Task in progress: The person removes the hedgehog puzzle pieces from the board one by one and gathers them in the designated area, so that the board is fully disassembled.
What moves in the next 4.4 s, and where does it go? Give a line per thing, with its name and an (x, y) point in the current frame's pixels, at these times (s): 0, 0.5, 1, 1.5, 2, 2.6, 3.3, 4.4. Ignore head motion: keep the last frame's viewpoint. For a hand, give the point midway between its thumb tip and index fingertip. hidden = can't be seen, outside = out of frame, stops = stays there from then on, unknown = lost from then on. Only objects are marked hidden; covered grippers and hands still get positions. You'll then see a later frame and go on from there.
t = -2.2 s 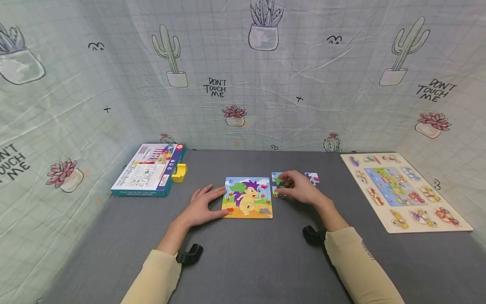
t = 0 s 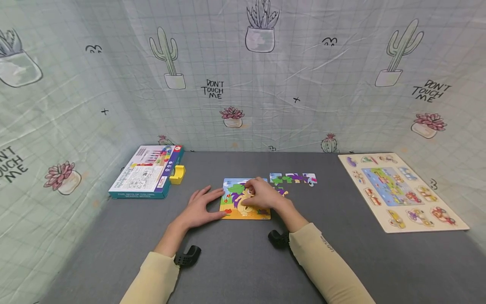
beige center puzzle piece with hedgehog face: (245, 195) (245, 195) (246, 195) (245, 191) (247, 189) (254, 187) (279, 187) (297, 193)
right hand: (241, 196) (241, 196) (242, 195) (241, 189) (240, 187) (249, 182) (276, 181) (294, 185)

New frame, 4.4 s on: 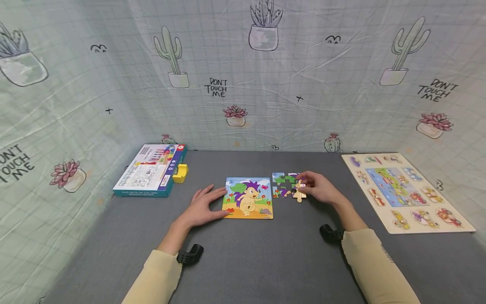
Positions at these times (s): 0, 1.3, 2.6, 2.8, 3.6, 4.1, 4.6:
right hand: (297, 185) (294, 191) (277, 187) (269, 186) (260, 192) (257, 196) (256, 197)

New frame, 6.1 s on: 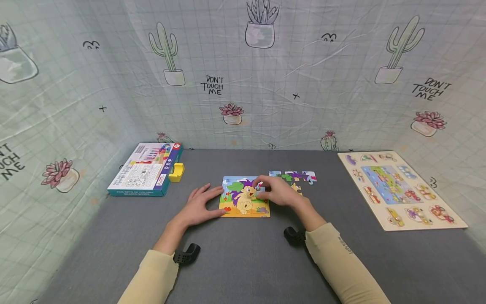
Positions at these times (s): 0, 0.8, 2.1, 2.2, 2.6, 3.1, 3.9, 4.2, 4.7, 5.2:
green edge puzzle piece with hedgehog nose and flowers: (259, 191) (270, 185) (304, 186) (306, 188) (312, 190) stops
right hand: (253, 192) (266, 185) (301, 186) (303, 187) (309, 187) (308, 188) (305, 192) (305, 192) (300, 186) (280, 185)

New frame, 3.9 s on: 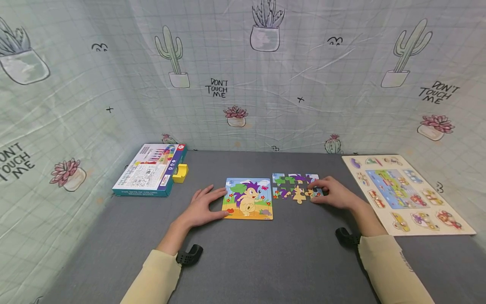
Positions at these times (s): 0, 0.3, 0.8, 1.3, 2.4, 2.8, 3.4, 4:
right hand: (308, 195) (309, 194) (304, 188) (283, 188) (238, 197) (232, 201) (231, 205) (230, 206)

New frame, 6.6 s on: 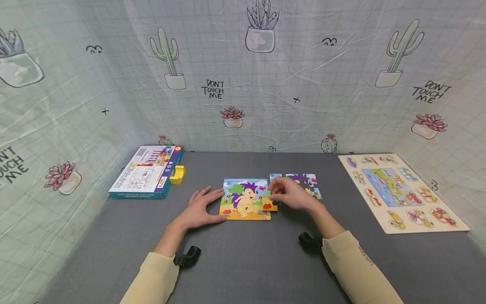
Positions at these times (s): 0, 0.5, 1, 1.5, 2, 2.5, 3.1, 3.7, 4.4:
orange corner puzzle piece with red apples: (270, 204) (279, 209) stops
right hand: (269, 195) (278, 202) (277, 203) (277, 201) (272, 197) (255, 196) (245, 203) (245, 210) (246, 208)

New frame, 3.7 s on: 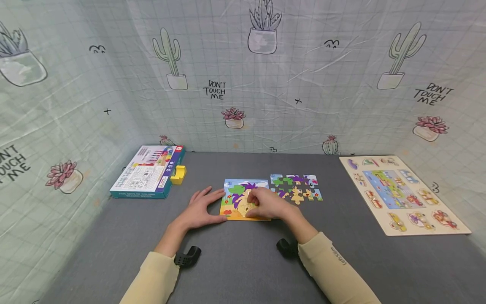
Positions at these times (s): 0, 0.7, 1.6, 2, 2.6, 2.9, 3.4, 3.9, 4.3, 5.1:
orange edge puzzle piece with hedgehog belly and feet: (245, 210) (245, 210) (245, 207) (247, 202) (265, 198) (278, 199) (292, 206) (299, 211) stops
right hand: (246, 210) (247, 208) (248, 203) (250, 199) (269, 195) (282, 196) (295, 201) (302, 207) (302, 207) (301, 213)

